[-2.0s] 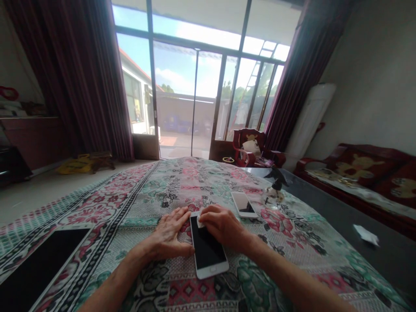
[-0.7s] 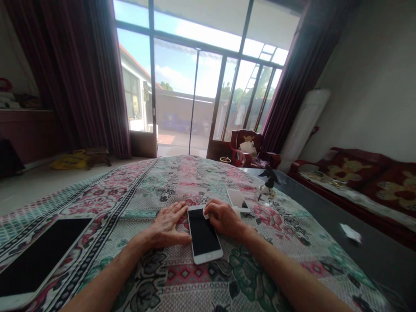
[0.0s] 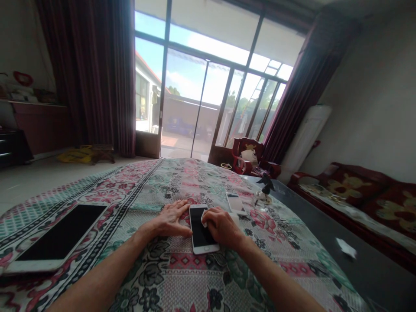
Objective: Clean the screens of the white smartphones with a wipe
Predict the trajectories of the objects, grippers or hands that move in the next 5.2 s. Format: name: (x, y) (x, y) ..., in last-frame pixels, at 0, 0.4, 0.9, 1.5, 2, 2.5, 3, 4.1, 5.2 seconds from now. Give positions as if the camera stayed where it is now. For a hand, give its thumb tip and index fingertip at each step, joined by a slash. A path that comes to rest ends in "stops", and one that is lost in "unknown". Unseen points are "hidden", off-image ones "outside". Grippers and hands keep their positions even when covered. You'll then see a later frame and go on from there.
small folded white wipe: (204, 218) (196, 210) (202, 228) (201, 236) (192, 214) (190, 222) (190, 244) (200, 219) (199, 216)
left hand: (191, 234)/(191, 206) (191, 233)/(190, 206) (192, 222)/(191, 207) (192, 218)/(191, 205) (187, 214)/(193, 207) stops
right hand: (210, 222)/(203, 226) (201, 209)/(195, 211) (208, 233)/(199, 236) (204, 246)/(194, 246) (195, 213)/(187, 213) (195, 224)/(185, 224) (196, 245)/(185, 247) (207, 228)/(197, 218) (205, 219)/(193, 217)

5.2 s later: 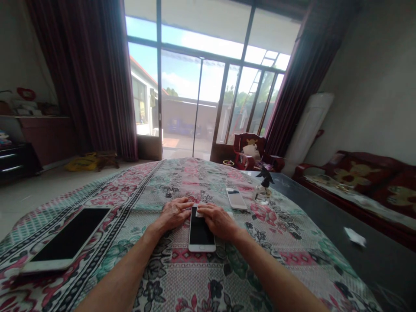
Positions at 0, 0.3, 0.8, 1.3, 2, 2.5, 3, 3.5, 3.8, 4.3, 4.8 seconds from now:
small folded white wipe: (198, 212) (195, 207) (200, 224) (195, 239) (205, 221) (205, 211) (208, 222) (209, 235) (206, 214) (202, 230) (198, 225)
right hand: (205, 215)/(193, 213) (204, 212)/(192, 208) (206, 236)/(194, 234) (201, 255)/(197, 265) (208, 226)/(201, 226) (207, 211)/(201, 211) (211, 227)/(203, 229) (214, 244)/(205, 247) (208, 216)/(202, 217) (204, 237)/(196, 240) (201, 231)/(194, 235)

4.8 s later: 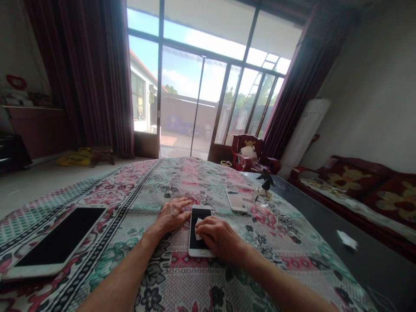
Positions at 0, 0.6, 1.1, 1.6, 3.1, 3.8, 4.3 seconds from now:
small folded white wipe: (198, 228) (193, 217) (193, 248) (190, 249) (201, 228) (217, 239) (192, 248)
right hand: (202, 235)/(195, 238) (195, 219)/(189, 222) (194, 249)/(190, 254) (192, 253)/(191, 259) (202, 234)/(198, 239) (217, 235)/(213, 242) (195, 247)/(191, 253)

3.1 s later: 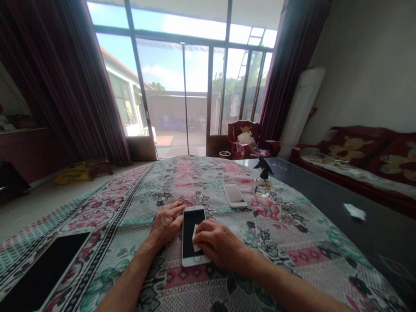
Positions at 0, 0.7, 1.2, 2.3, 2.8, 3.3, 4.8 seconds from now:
small folded white wipe: (196, 237) (214, 246) (188, 262) (223, 248) (212, 233) (199, 227) (192, 220)
right hand: (198, 244)/(193, 249) (214, 241)/(210, 251) (190, 260)/(188, 268) (227, 244)/(220, 254) (214, 232)/(209, 239) (204, 231)/(198, 235) (202, 225)/(190, 221)

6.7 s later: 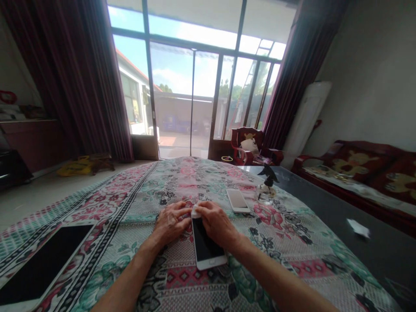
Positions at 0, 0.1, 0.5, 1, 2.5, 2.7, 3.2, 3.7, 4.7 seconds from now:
white smartphone with black screen: (207, 237) (207, 237) (207, 237) (207, 237) (207, 237) (207, 237) (207, 239) (193, 241) (194, 241)
small folded white wipe: (195, 212) (191, 214) (210, 214) (209, 213) (209, 234) (211, 240) (216, 235) (202, 249) (222, 225)
left hand: (189, 219)/(193, 211) (188, 219)/(194, 211) (189, 220)/(194, 212) (190, 220)/(194, 211) (191, 220)/(193, 211) (191, 221)/(194, 211) (190, 221)/(193, 218) (187, 216)/(195, 212) (194, 256)/(201, 220)
right hand: (202, 218)/(191, 215) (198, 216)/(189, 217) (217, 215)/(209, 218) (214, 213)/(204, 213) (222, 245)/(206, 246) (225, 246)/(210, 250) (228, 240)/(214, 240) (217, 249)/(202, 254) (227, 229)/(223, 229)

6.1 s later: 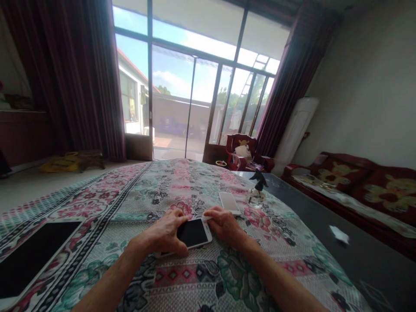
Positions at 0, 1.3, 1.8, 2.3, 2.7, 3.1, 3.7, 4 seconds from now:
small folded white wipe: (206, 218) (205, 219) (208, 227) (208, 227) (207, 224) (209, 230) stops
left hand: (184, 253)/(193, 221) (184, 253)/(193, 220) (184, 254)/(193, 219) (184, 254)/(193, 219) (184, 255)/(193, 220) (185, 254)/(191, 219) (161, 255)/(161, 223) (157, 258)/(162, 223)
right hand: (209, 219)/(202, 217) (210, 219)/(201, 221) (214, 229)/(205, 231) (215, 230)/(206, 233) (213, 225)/(203, 223) (215, 233)/(206, 232) stops

